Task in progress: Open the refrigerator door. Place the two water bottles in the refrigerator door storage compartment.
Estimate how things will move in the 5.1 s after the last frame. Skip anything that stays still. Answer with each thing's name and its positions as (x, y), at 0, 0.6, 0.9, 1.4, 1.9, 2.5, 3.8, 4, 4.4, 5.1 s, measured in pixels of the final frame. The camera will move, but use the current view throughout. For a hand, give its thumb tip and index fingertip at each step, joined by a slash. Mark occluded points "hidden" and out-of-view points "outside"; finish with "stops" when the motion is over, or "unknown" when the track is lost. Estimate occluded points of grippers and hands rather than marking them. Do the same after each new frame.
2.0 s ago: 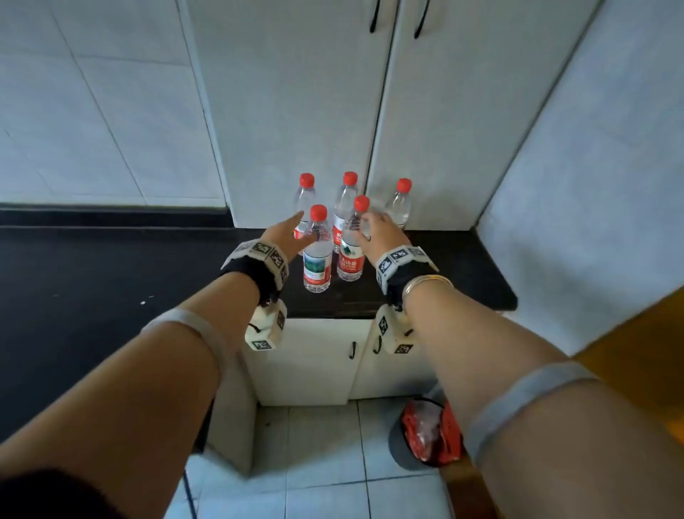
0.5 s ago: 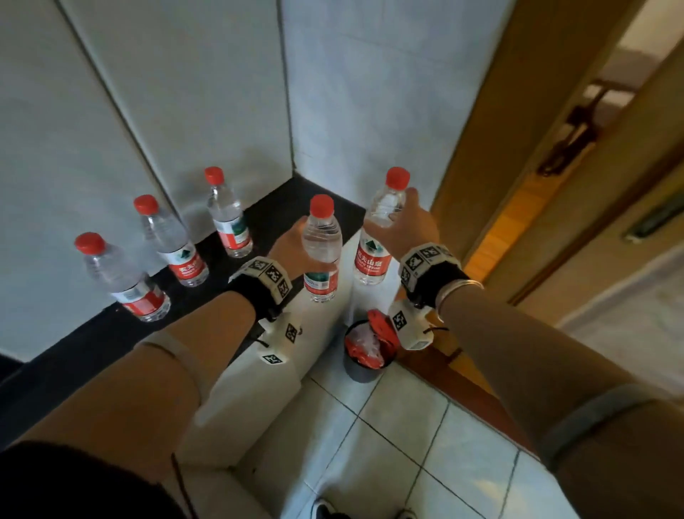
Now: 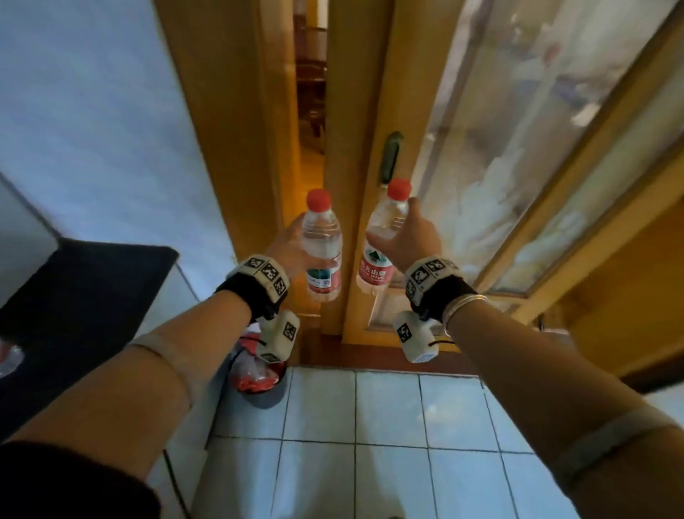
red-capped water bottle: (322, 247) (605, 250) outside outside outside outside outside outside outside outside
red-capped water bottle: (384, 239) (675, 275) outside outside outside outside outside outside outside outside
left hand: (347, 264)/(328, 227) (650, 275)/(622, 230) outside outside outside outside outside outside outside outside
right hand: (365, 232)/(399, 200) (662, 262)/outside outside outside outside outside outside outside outside outside

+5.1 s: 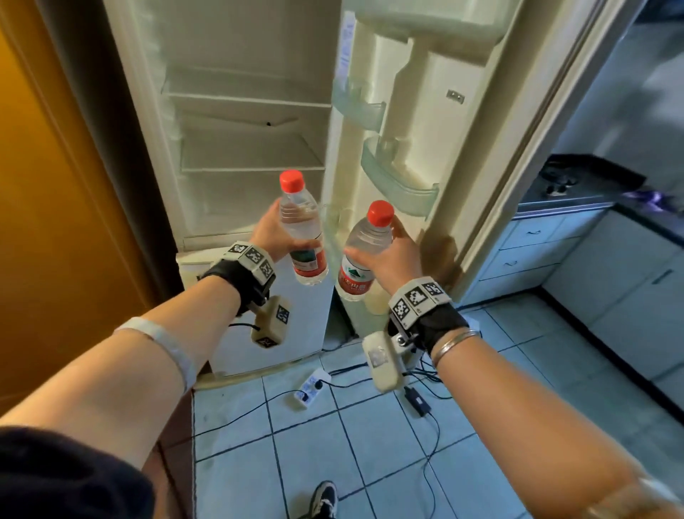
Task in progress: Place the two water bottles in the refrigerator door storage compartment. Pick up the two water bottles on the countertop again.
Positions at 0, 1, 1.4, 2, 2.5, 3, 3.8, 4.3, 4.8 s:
red-capped water bottle: (302, 229) (344, 191) (350, 198) (349, 199) (344, 198) (344, 198) hidden hidden hidden
red-capped water bottle: (364, 251) (385, 221) (384, 219) (384, 214) (386, 212) (386, 212) hidden hidden hidden
left hand: (325, 243)/(307, 214) (353, 203)/(337, 193) (357, 209)/(342, 197) (347, 208)/(335, 193) (297, 193)/(284, 180) (189, 198)/(161, 186) outside unknown
right hand: (347, 250)/(371, 227) (369, 215)/(387, 214) (371, 212)/(389, 208) (385, 203)/(398, 200) (318, 185)/(316, 184) (209, 187)/(199, 180) outside unknown

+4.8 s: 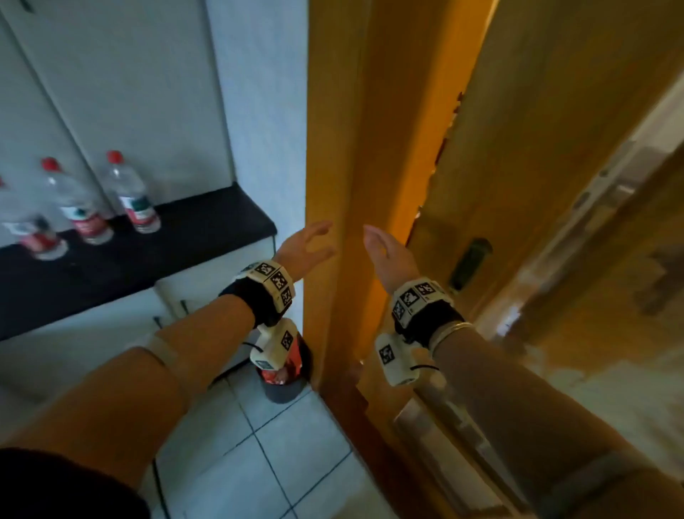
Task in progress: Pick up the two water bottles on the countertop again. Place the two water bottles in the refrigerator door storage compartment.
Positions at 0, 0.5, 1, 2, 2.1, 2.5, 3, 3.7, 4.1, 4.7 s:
red-capped water bottle: (79, 203) (79, 203) (79, 203) (84, 199) (93, 199) (151, 218) (300, 268) outside outside hidden
red-capped water bottle: (134, 194) (134, 194) (134, 194) (142, 193) (145, 193) (197, 221) (343, 299) outside hidden hidden
left hand: (338, 246)/(331, 222) (171, 212)/(161, 192) (68, 192)/(44, 166) (91, 198)/(73, 177) (99, 200)/(83, 175) (156, 221)/(155, 200) (298, 287)/(317, 251) outside unknown
right hand: (365, 234)/(363, 225) (200, 196)/(199, 189) (102, 172)/(110, 164) (116, 184)/(135, 171) (119, 183)/(139, 169) (166, 206)/(201, 189) (314, 272)/(365, 267) outside unknown

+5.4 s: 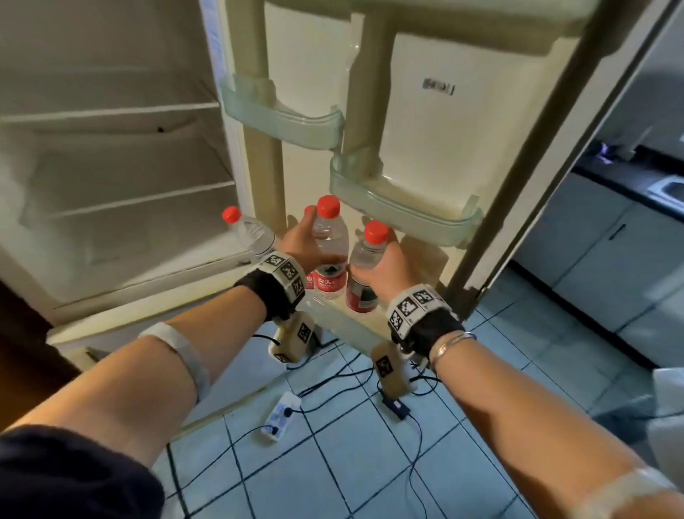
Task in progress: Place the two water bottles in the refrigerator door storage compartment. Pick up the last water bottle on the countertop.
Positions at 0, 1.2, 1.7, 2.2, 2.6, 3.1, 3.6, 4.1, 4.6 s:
red-capped water bottle: (329, 247) (307, 276) (301, 288) stops
red-capped water bottle: (367, 268) (358, 287) stops
left hand: (350, 261)/(325, 213) (285, 260)/(280, 254) (243, 296)/(239, 280) outside outside unknown
right hand: (338, 266)/(356, 254) (341, 275)/(370, 253) (305, 288)/(311, 245) (71, 445)/(69, 380) outside unknown

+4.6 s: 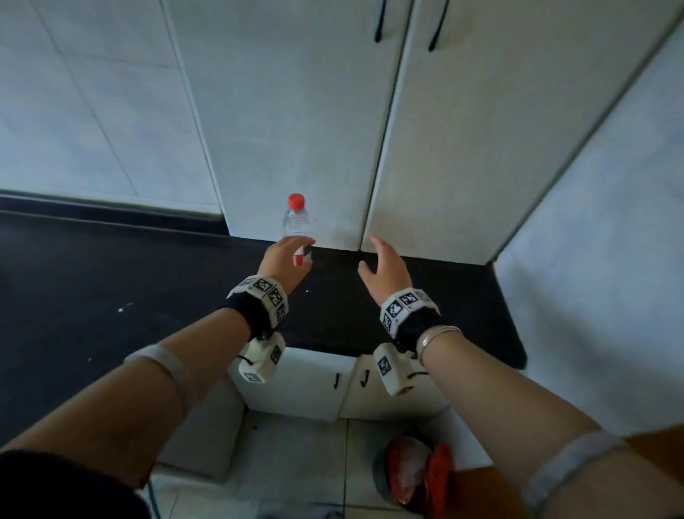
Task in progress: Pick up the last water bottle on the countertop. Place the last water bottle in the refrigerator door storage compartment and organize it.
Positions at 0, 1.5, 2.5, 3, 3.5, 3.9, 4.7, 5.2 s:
red-capped water bottle: (297, 229) (433, 309) hidden hidden hidden hidden hidden hidden
left hand: (312, 261)/(313, 243) (400, 279)/(418, 258) unknown
right hand: (360, 261)/(371, 235) (411, 292)/(456, 286) unknown

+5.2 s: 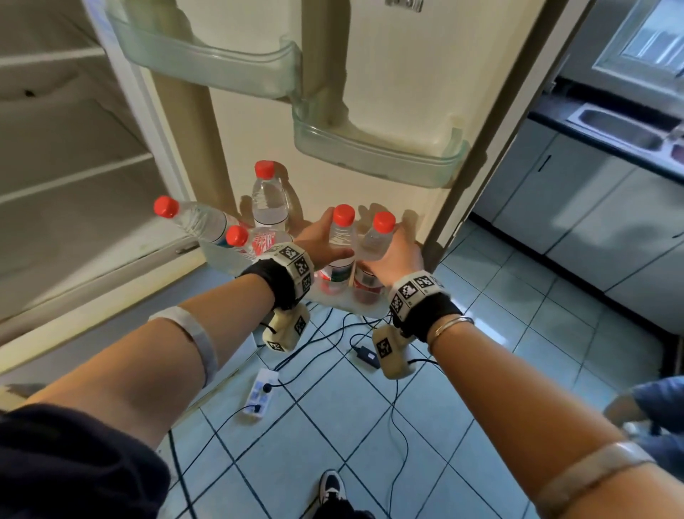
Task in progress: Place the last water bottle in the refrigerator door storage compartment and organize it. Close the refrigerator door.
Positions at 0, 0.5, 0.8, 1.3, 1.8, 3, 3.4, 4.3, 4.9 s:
red-capped water bottle: (205, 225) (205, 225) (205, 225) (205, 225) (205, 225) (205, 225) (205, 225) (234, 213) (245, 209)
red-capped water bottle: (269, 203) (269, 203) (269, 203) (269, 203) (269, 203) (283, 211) stops
red-capped water bottle: (263, 243) (263, 243) (263, 243) (277, 248) (273, 233) (315, 216) stops
red-capped water bottle: (338, 250) (342, 246) (343, 221) stops
red-capped water bottle: (373, 257) (379, 254) (380, 239) stops
left hand: (353, 253)/(339, 216) (355, 249)/(344, 214) (330, 228)/(325, 206) (245, 237)/(251, 216) (260, 198)/(259, 189) (282, 190)/(292, 169) (275, 189)/(284, 166) (236, 186)/(242, 170) (253, 172)/(264, 163)
right hand: (349, 245)/(377, 233) (361, 246)/(392, 220) (355, 226)/(376, 194) (298, 236)/(290, 221) (251, 244)/(254, 226) (315, 189)/(326, 180) (311, 191)/(322, 175) (309, 193)/(321, 182) (415, 165)/(409, 168)

